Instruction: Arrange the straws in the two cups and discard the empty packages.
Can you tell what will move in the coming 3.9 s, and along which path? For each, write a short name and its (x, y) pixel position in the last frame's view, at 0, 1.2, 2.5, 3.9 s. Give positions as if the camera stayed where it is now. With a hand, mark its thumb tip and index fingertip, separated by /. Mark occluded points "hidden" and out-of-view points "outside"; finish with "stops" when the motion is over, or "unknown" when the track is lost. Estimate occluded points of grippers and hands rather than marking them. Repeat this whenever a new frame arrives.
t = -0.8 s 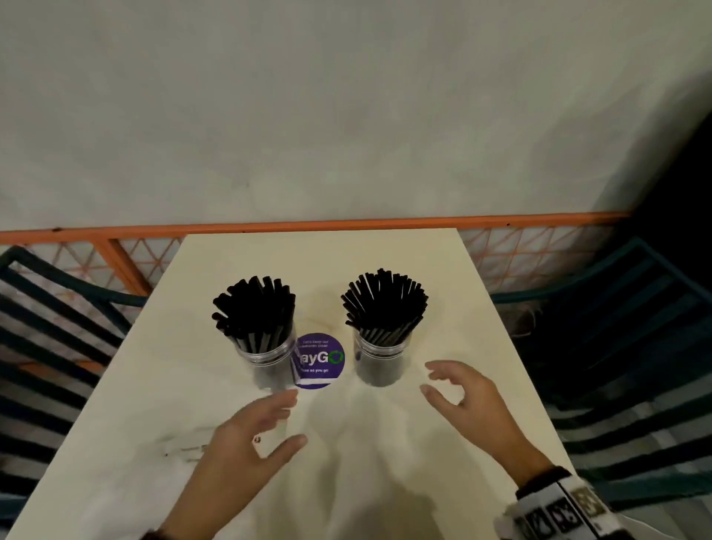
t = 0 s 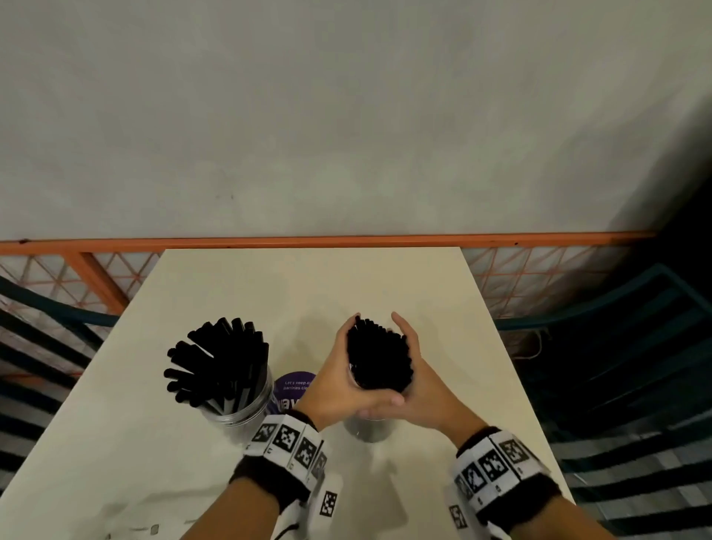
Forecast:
left hand: (405, 400)/(366, 316) (402, 391)/(379, 335) (397, 372)/(369, 328) (216, 421)/(195, 331)
right hand: (359, 414)/(389, 314) (349, 376)/(357, 339) (353, 370)/(361, 331) (182, 430)/(233, 330)

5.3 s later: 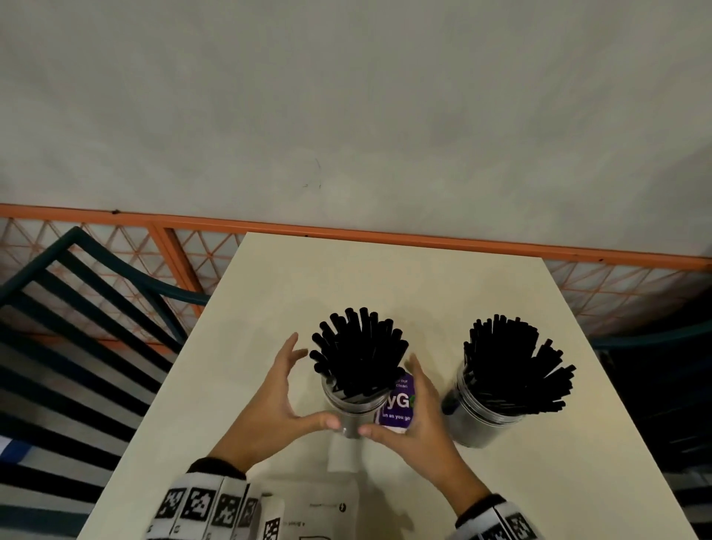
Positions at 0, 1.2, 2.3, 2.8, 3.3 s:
empty clear plastic packaging: (311, 512) outside outside outside outside
left hand: (340, 422)/(298, 330) outside outside outside outside
right hand: (360, 430)/(407, 353) outside outside outside outside

